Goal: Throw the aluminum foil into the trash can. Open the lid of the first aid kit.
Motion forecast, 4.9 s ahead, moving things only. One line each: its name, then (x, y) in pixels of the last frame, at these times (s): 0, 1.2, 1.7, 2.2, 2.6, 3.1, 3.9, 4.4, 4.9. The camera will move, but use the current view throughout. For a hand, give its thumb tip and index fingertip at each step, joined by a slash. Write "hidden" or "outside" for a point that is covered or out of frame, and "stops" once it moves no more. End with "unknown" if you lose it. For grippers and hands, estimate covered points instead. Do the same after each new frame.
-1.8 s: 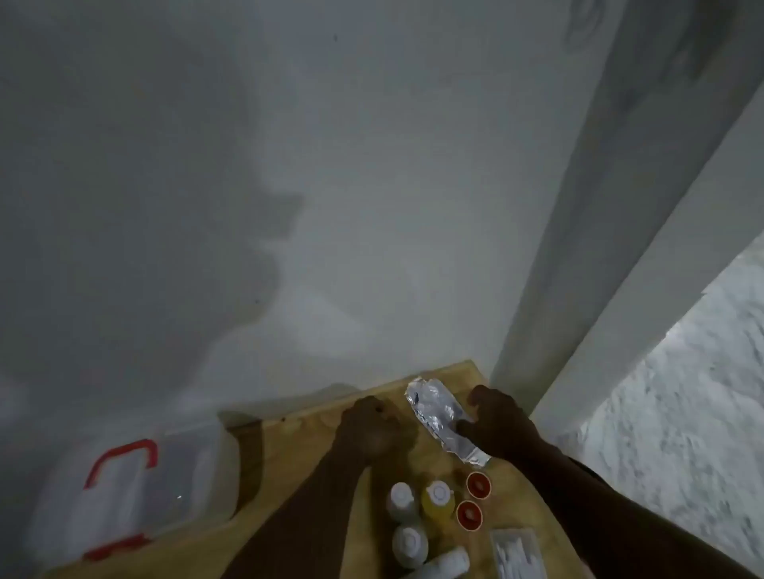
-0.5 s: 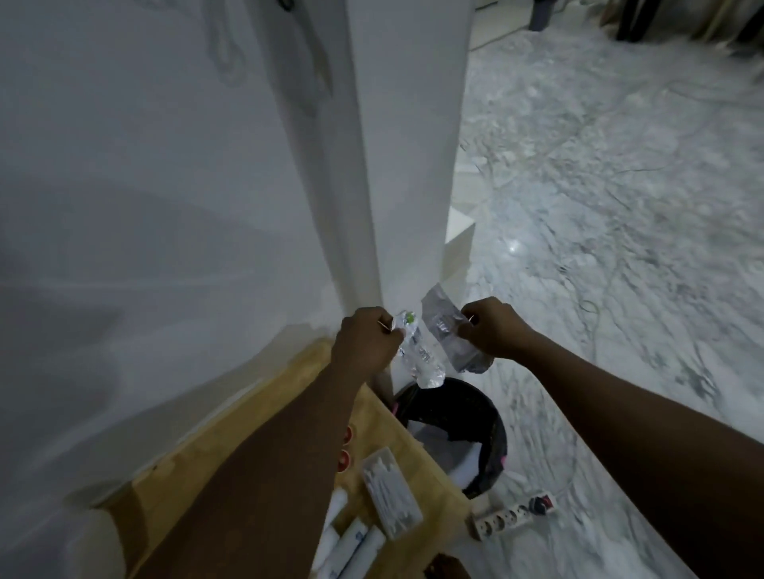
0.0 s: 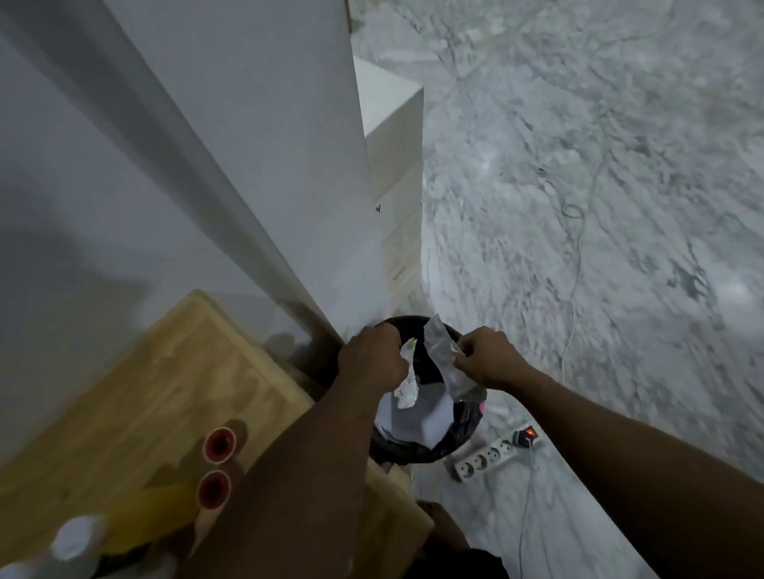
left hand: (400, 359)/(392, 355) outside outside outside outside outside outside outside unknown
right hand: (462, 359)/(477, 362) outside outside outside outside outside outside outside outside

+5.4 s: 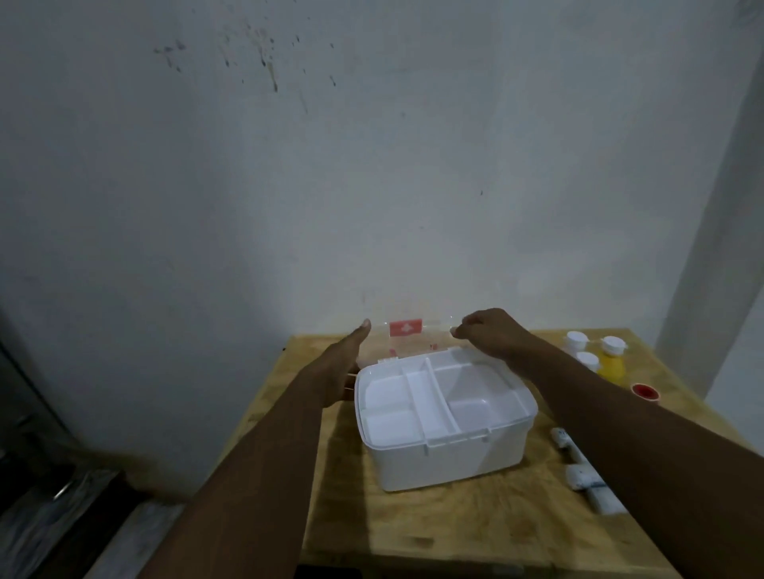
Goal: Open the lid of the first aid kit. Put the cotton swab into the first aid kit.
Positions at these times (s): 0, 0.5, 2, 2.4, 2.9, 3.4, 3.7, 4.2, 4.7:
white first aid box with red handle: (444, 415) (442, 423) (457, 430) stops
left hand: (374, 314)/(367, 347) (372, 349)/(369, 374) (374, 383)/(379, 378) (373, 380)/(381, 382) (371, 372)/(380, 377) (371, 370)/(381, 378) (374, 370)/(379, 377) (372, 382)/(378, 391) (370, 382)/(379, 397)
right hand: (455, 331)/(467, 336) (476, 330)/(481, 334) (569, 286)/(595, 264) (480, 403)/(484, 391) (479, 406)/(479, 401) (487, 357)/(480, 363) (577, 405)/(576, 414) (572, 455)/(590, 444) (426, 369)/(455, 346)

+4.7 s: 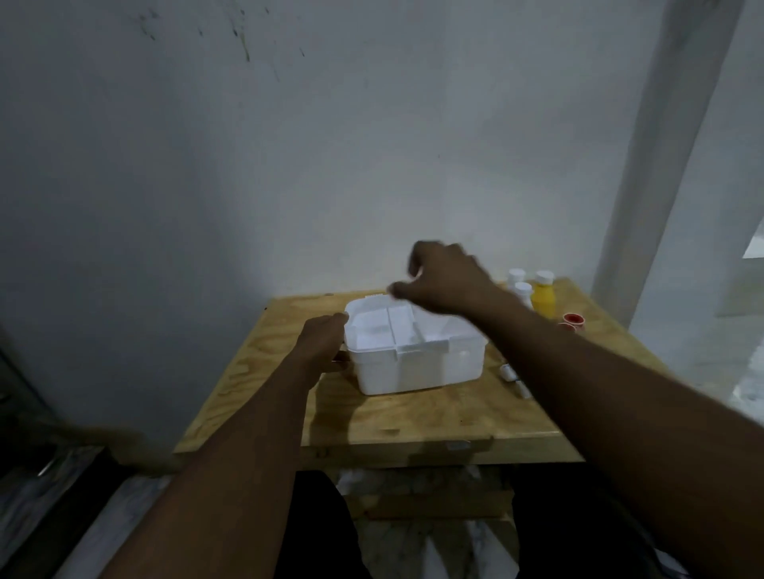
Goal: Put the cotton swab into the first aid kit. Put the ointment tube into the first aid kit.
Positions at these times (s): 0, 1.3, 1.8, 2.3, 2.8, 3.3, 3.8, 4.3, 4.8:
white tube-shaped roll with blue print: (509, 372) (509, 372) (509, 372) (509, 372) (521, 348) (541, 375) (539, 370) (532, 278) (406, 311)
right hand: (390, 290)/(414, 275) (377, 326)/(378, 328) (457, 282)/(450, 288) (520, 356)/(505, 351) (502, 348)/(496, 339) (508, 353)/(501, 339) (528, 366)/(523, 357) (518, 281)/(530, 271) (406, 292)/(411, 282)

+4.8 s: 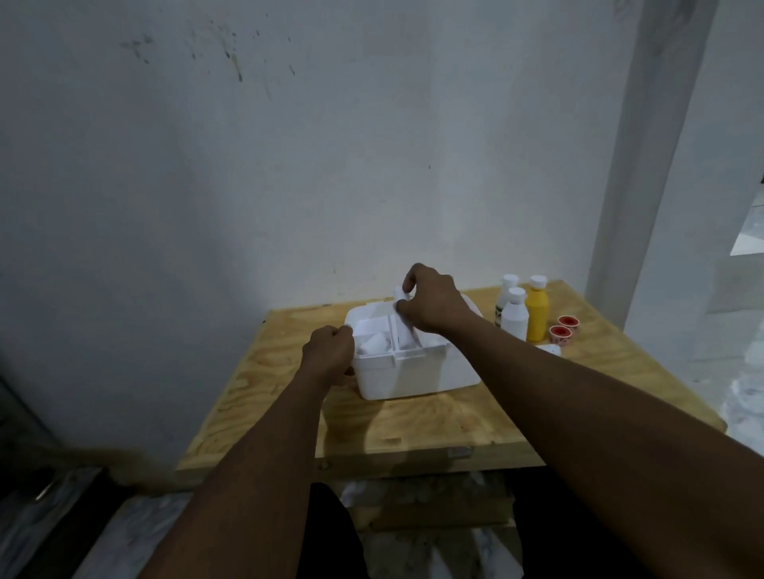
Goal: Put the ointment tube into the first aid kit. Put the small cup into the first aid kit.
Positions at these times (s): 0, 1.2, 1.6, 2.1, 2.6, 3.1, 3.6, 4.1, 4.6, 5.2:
small red and white cup: (560, 334) (560, 334) (560, 334) (560, 334) (560, 334) (560, 334) hidden hidden hidden (593, 267)
small red and white cup: (568, 324) (568, 324) (568, 324) (568, 324) (568, 324) (568, 324) hidden hidden hidden (598, 248)
left hand: (344, 327)/(349, 338) (345, 326)/(352, 339) (345, 327)/(353, 344) (346, 327)/(353, 345) (346, 327)/(352, 344) (345, 326)/(351, 343) (352, 298)/(347, 299) (581, 328)/(570, 326) (574, 325)/(569, 324) (594, 261)/(581, 256)
right hand: (402, 301)/(407, 291) (405, 322)/(405, 324) (404, 324)/(405, 326) (407, 324)/(406, 326) (410, 322)/(408, 324) (414, 333)/(406, 332) (510, 273)/(503, 271) (598, 325)/(583, 315) (585, 328)/(572, 324) (590, 246)/(596, 249)

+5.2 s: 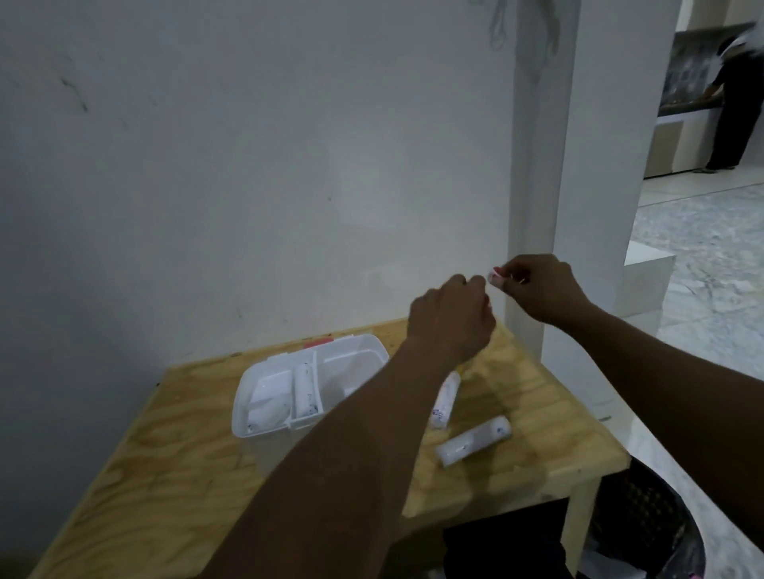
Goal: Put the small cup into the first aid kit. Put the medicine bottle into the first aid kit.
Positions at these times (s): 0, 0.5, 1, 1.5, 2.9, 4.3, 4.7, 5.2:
white tube-shaped roll with blue print: (445, 400) (445, 400) hidden hidden (455, 405) (353, 368) (352, 369) (350, 379)
small red and white cup: (488, 306) (232, 342) (249, 373) (254, 384) stops
small red and white cup: (498, 278) (283, 316) (273, 367) (279, 373) stops
plain white medicine bottle: (422, 361) (422, 361) (422, 361) (422, 361) (422, 362) (331, 356) (331, 365) (333, 374)
left hand: (490, 299)/(479, 292) (246, 335)/(236, 345) (260, 375)/(255, 374) (264, 379)/(262, 378) (429, 338)/(425, 321) (334, 323)/(324, 308) (335, 332)/(325, 318) (337, 350)/(330, 335)
right hand: (490, 278)/(497, 279) (277, 321)/(291, 321) (274, 371)/(274, 362) (284, 359)/(284, 351) (434, 407)/(442, 398) (359, 359)/(355, 342) (357, 363)/(354, 341) (355, 376)/(349, 356)

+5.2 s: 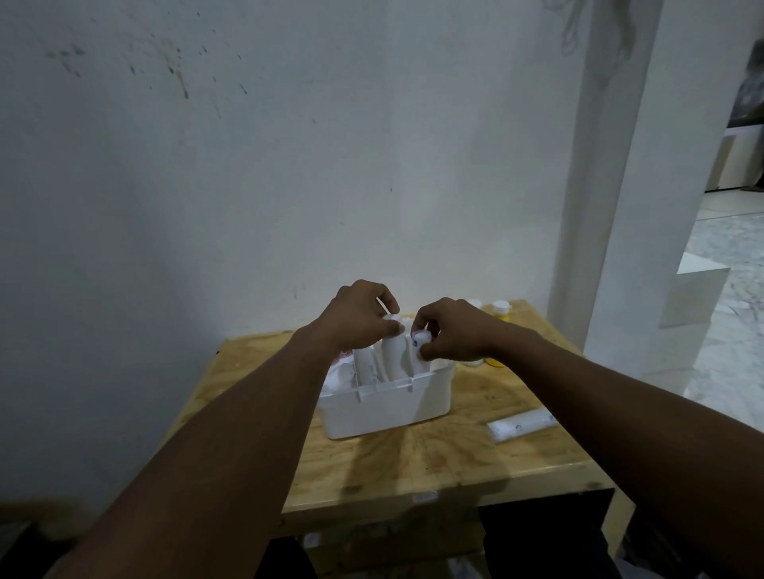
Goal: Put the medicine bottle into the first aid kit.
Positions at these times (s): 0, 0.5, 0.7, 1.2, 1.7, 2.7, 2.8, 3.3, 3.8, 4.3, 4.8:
white tube-shaped roll with blue print: (421, 351) (410, 365) (406, 368) (404, 369) (404, 371) hidden hidden hidden hidden hidden hidden
white tube-shaped roll with blue print: (523, 424) (523, 424) (523, 424) (523, 424) (523, 424) (523, 424) (523, 424) (513, 388) (483, 295) (421, 320) (429, 351)
plain white medicine bottle: (396, 350) (391, 362) (391, 363) (391, 363) (391, 363) hidden hidden hidden hidden (394, 366) (394, 366)
white medicine bottle with green label: (479, 321) (479, 321) (479, 321) (479, 321) (479, 321) (479, 321) (479, 321) (492, 329) (463, 278) (398, 306) (413, 350)
left hand: (403, 327)/(396, 313) (399, 353)/(395, 338) (398, 357)/(395, 342) (395, 356)/(399, 344) (396, 351)/(398, 343) (473, 320)/(471, 293) (479, 322)/(474, 289) (479, 310)/(474, 297) (452, 248)/(443, 241) (400, 273)/(392, 263) (415, 327)/(414, 317)
right hand: (419, 352)/(412, 334) (409, 363)/(409, 355) (407, 365)/(406, 363) (406, 364)/(400, 366) (401, 368)/(401, 372) (547, 422)/(524, 400) (546, 427)/(526, 406) (533, 391)/(528, 381) (485, 284)/(481, 277) (419, 313)/(416, 295) (430, 355)/(423, 340)

